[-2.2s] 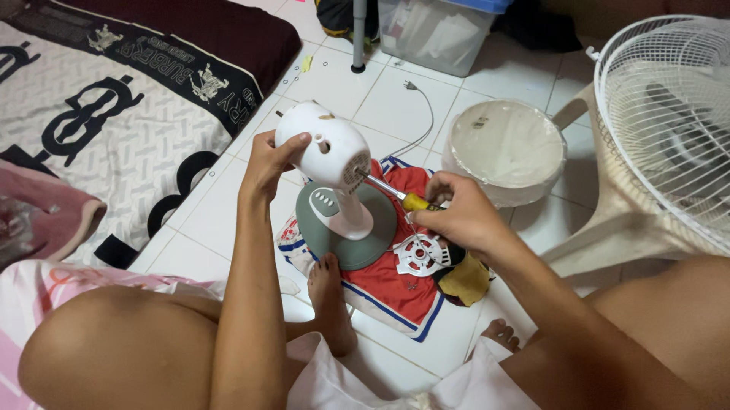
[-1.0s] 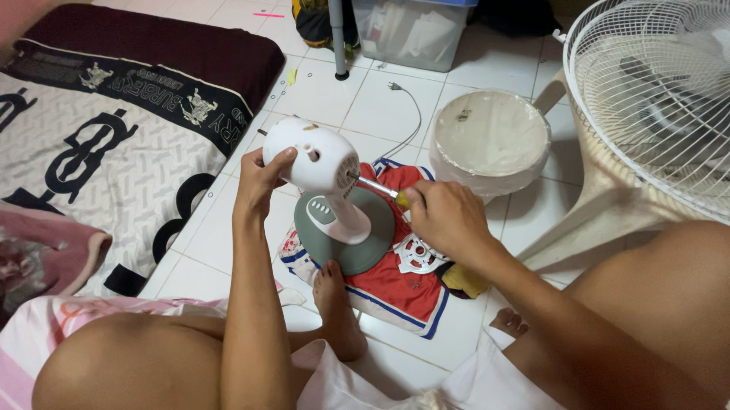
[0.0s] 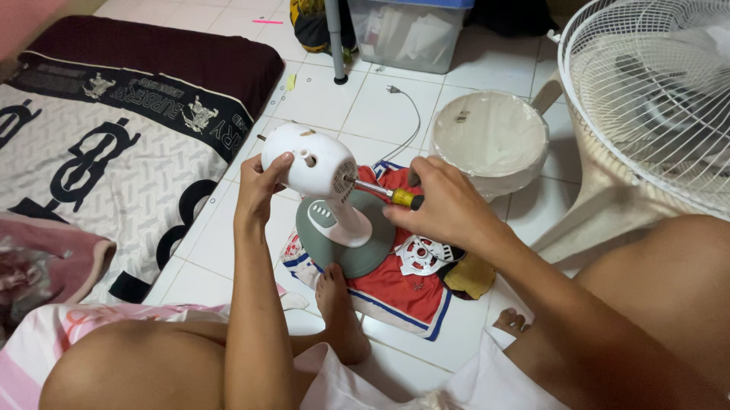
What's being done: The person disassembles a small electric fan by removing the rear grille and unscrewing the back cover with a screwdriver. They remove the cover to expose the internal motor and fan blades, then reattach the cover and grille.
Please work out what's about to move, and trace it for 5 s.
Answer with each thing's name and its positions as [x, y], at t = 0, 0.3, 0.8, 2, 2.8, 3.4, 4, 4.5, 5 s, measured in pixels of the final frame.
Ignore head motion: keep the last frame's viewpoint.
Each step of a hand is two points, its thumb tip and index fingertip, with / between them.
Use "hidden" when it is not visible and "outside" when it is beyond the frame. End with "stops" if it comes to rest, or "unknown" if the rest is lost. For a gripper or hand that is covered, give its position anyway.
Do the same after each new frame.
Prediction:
small white desk fan with grey-green base: [327, 195] [327, 195] [329, 198] [328, 198] [327, 197] [329, 198] [326, 194] [315, 196] [310, 198]
screwdriver with yellow and black handle: [401, 198] [402, 197] [404, 198] [401, 201] [400, 206] [403, 199] [390, 202] [382, 202] [382, 205]
left hand: [288, 156]/[292, 159] [287, 155]/[292, 159] [288, 157]/[294, 162] [289, 158]/[294, 160] [289, 157]/[294, 160] [289, 157]/[295, 159] [287, 209]/[312, 194] [294, 195]/[338, 165] [292, 198]/[335, 163]
right hand: [396, 206]/[413, 189] [400, 207]/[415, 199] [404, 211]/[418, 190] [403, 196]/[412, 206] [405, 197]/[403, 207] [410, 206]/[419, 202] [402, 223]/[402, 196] [395, 204]/[392, 193] [392, 221]/[398, 203]

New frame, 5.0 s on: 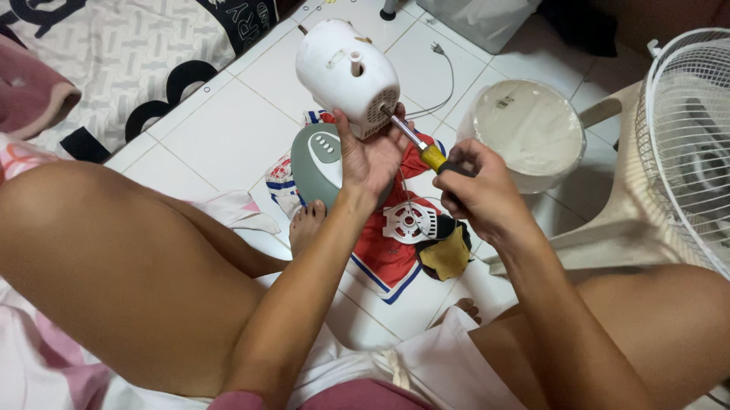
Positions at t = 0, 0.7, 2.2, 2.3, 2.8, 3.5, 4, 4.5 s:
screwdriver with yellow and black handle: [432, 156] [427, 151] [438, 143] [431, 146] [430, 151] [429, 150] [441, 148] [460, 155]
left hand: [334, 114]/[382, 96] [335, 116]/[382, 92] [391, 117]/[414, 105] [395, 112]/[412, 103] [396, 114]/[416, 104] [403, 114]/[415, 117] [405, 121]/[417, 120] [347, 129]/[353, 26]
right hand: [437, 175]/[448, 160] [447, 158]/[448, 154] [494, 144]/[466, 162] [490, 142]/[462, 166] [446, 187]/[462, 169] [453, 186]/[462, 175] [451, 179]/[467, 161] [488, 158]/[472, 186]

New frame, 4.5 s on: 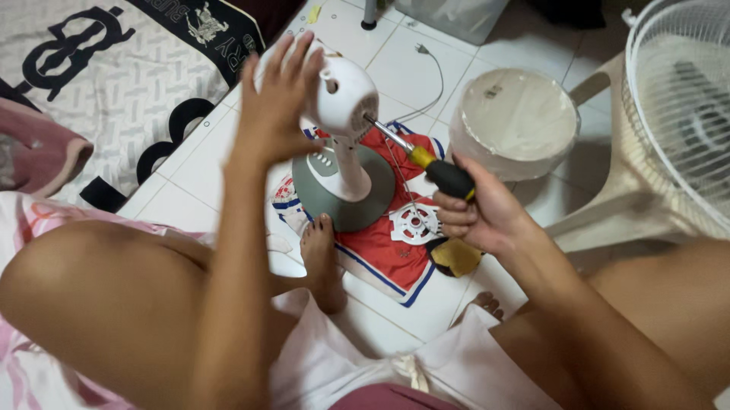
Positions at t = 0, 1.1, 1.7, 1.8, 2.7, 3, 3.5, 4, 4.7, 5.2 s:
screwdriver with yellow and black handle: [421, 156] [398, 213] [392, 228] [392, 230] [371, 231] [369, 252] stops
left hand: [321, 144]/[309, 49] [313, 138]/[355, 71] [316, 139]/[355, 63] [314, 136]/[356, 66] [314, 135]/[354, 56] [315, 136]/[354, 63] [318, 135]/[361, 63] [313, 138]/[352, 62] [326, 127]/[333, 68] [327, 125]/[338, 51]
right hand: [457, 155]/[445, 184] [402, 218]/[418, 222] [395, 236]/[411, 228] [394, 241]/[410, 228] [379, 242]/[387, 233] [368, 203]/[377, 201] [389, 120]/[354, 121] [369, 122]/[382, 85] [314, 76]/[305, 61] [318, 75]/[305, 59]

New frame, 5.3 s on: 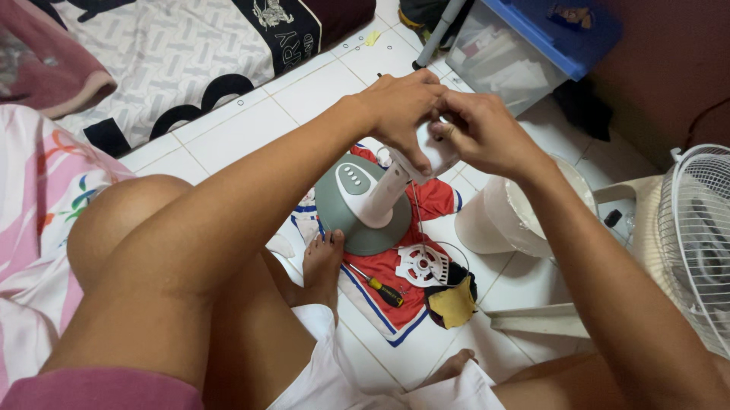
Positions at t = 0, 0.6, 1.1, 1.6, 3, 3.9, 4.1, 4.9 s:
small white desk fan with grey-green base: [394, 174] [396, 175] [411, 182] [407, 180] [392, 164] [399, 172] [402, 175] [424, 185]
left hand: [421, 172]/[447, 110] [407, 177]/[463, 116] [410, 178]/[463, 119] [413, 182]/[462, 123] [364, 140]/[413, 115] [384, 157]/[389, 109] [411, 197]/[428, 171] [456, 197]/[466, 167]
right hand: [439, 130]/[433, 116] [472, 130]/[456, 95] [453, 177]/[469, 141] [453, 178]/[467, 143] [459, 205]/[462, 198] [460, 195]/[479, 188] [464, 197]/[480, 191] [550, 164]/[543, 159]

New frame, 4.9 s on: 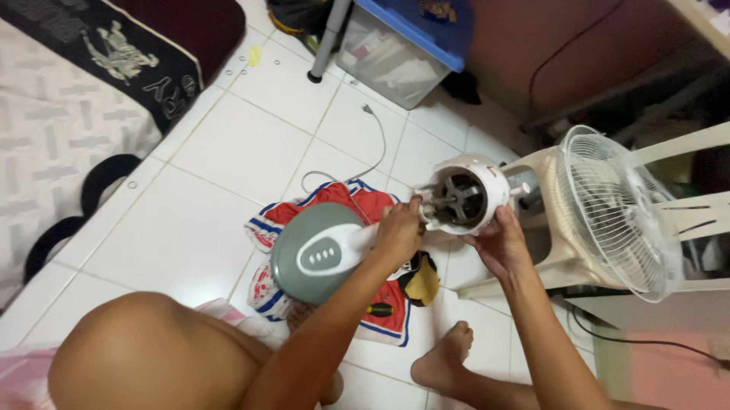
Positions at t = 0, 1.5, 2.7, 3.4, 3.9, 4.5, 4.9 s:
small white desk fan with grey-green base: [394, 230] [398, 224] [396, 222] [396, 220] [398, 222] [400, 225] [376, 225]
left hand: [419, 229]/[419, 201] [479, 223]/[462, 178] [479, 221]/[453, 159] [481, 218]/[449, 157] [479, 221]/[450, 157] [457, 227]/[430, 156] [365, 206]/[355, 153]
right hand: [503, 210]/[483, 190] [518, 197]/[485, 182] [521, 191]/[484, 180] [520, 190]/[486, 179] [520, 193]/[488, 182] [500, 215]/[487, 213] [426, 227]/[436, 205]

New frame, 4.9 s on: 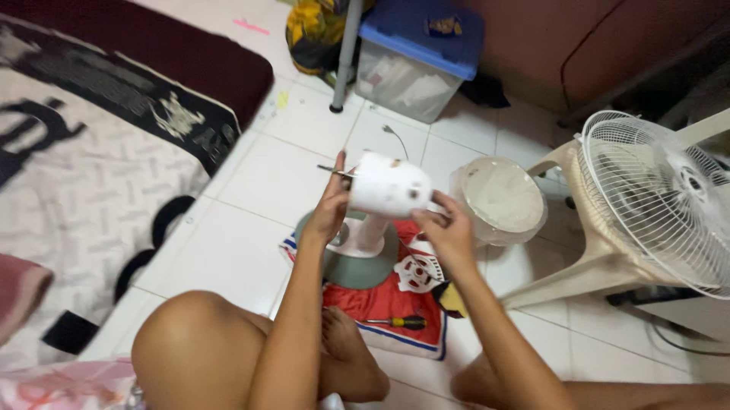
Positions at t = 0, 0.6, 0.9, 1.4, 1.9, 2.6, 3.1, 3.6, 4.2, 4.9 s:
small white desk fan with grey-green base: [372, 219] [343, 224] [329, 226] [379, 213] [373, 219] [379, 219] [395, 226] [397, 233] [395, 236] [366, 207]
left hand: [356, 200]/[348, 153] [492, 211]/[503, 180] [498, 135]/[509, 94] [336, 168]/[309, 153] [388, 215]/[366, 195] [391, 223]/[328, 186] [398, 222]/[354, 152] [395, 229]/[362, 152] [391, 235]/[366, 158] [386, 214]/[353, 182]
right hand: [419, 214]/[432, 193] [407, 210]/[408, 189] [401, 204]/[396, 190] [416, 187]/[414, 179] [419, 197]/[418, 190] [416, 213]/[424, 206] [413, 220]/[420, 212] [390, 228]/[437, 173] [382, 229]/[420, 176] [399, 185]/[374, 187]

